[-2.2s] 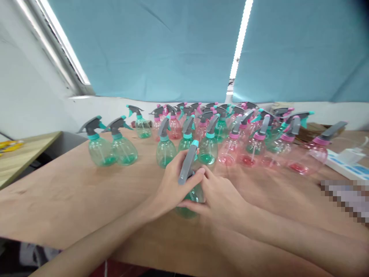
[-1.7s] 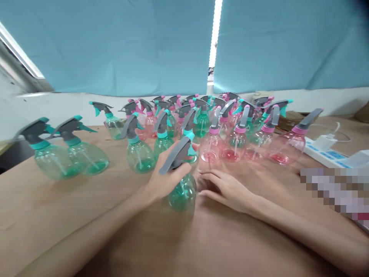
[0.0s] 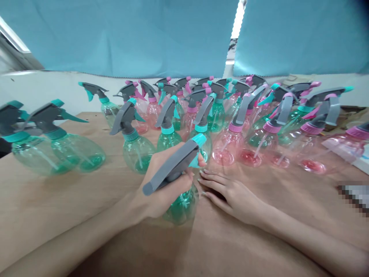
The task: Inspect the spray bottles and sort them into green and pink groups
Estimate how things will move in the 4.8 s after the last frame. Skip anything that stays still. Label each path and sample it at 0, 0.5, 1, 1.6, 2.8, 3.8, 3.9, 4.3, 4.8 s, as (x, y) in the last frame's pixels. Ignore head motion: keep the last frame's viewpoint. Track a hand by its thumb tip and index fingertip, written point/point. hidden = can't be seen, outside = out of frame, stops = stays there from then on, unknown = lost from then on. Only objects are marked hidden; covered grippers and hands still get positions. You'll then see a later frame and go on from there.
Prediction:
green spray bottle with grey head: (179, 194) (180, 193) (179, 193) (181, 193) (183, 189) stops
left hand: (191, 179)/(201, 167) (189, 177)/(206, 156) (191, 179)/(208, 152) (195, 174)/(208, 149) (190, 171)/(206, 154) (194, 168)/(207, 147) (194, 168)/(206, 147) (196, 169)/(207, 148) (197, 166)/(208, 147)

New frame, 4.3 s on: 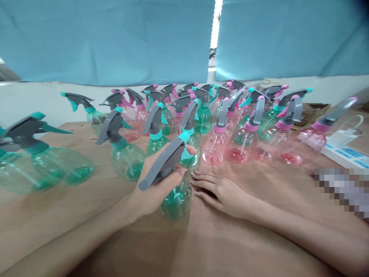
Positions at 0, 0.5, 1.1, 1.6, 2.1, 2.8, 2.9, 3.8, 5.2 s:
left hand: (184, 171)/(193, 151) (185, 169)/(194, 150) (184, 172)/(193, 151) (180, 171)/(189, 161) (181, 170)/(190, 159) (183, 167)/(193, 149) (184, 167)/(193, 149) (181, 168)/(190, 152) (179, 171)/(186, 165)

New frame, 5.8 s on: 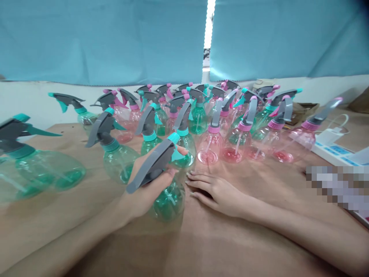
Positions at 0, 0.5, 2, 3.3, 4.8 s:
green spray bottle with grey head: (165, 192) (165, 193) (166, 193) hidden (71, 183)
green spray bottle with grey head: (118, 157) (118, 157) (118, 157) (118, 157) (113, 168)
right hand: (193, 196)/(183, 185) (193, 196)/(184, 185) (194, 195)/(184, 186) (194, 196)/(183, 187) (99, 173)/(124, 144)

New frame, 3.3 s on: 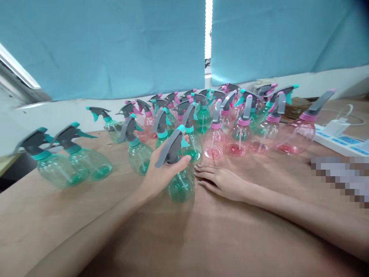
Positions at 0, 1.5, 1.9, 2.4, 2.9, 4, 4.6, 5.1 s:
green spray bottle with grey head: hidden (105, 171) (111, 164) (113, 159) (112, 153) stops
green spray bottle with grey head: (138, 152) (135, 160) (136, 158) (137, 158) (141, 178) hidden (180, 171) (180, 171)
right hand: (201, 183)/(192, 177) (127, 162)/(143, 141) (125, 161)/(144, 155) (127, 161)/(145, 153) (126, 188)/(145, 162) (203, 203)/(196, 175) (201, 198)/(193, 176) (202, 196)/(193, 176)

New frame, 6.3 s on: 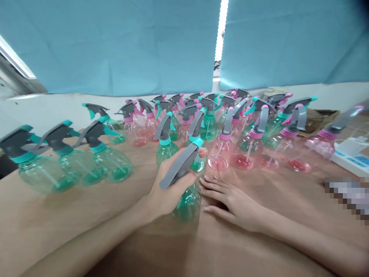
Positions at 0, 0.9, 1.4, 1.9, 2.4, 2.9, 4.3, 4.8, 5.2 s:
left hand: (196, 172)/(206, 153) (197, 174)/(207, 155) (194, 175)/(205, 157) (194, 173)/(203, 160) (196, 177)/(204, 165) (188, 175)/(196, 174) (192, 174)/(201, 159) (193, 173)/(200, 163) (192, 172)/(197, 169)

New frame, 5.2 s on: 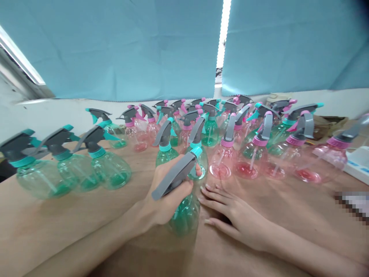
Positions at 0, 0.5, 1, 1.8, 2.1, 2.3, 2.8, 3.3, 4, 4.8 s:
green spray bottle with grey head: (182, 202) (181, 201) (181, 200) (182, 200) (182, 200) (182, 200) (183, 200) (183, 202) (184, 208) (178, 213)
left hand: (191, 181)/(197, 178) (191, 184)/(200, 172) (191, 181)/(203, 162) (191, 181)/(203, 161) (192, 180)/(204, 163) (192, 182)/(203, 164) (192, 180)/(198, 174) (191, 183)/(195, 181) (195, 179)/(202, 165) (186, 185)/(194, 166)

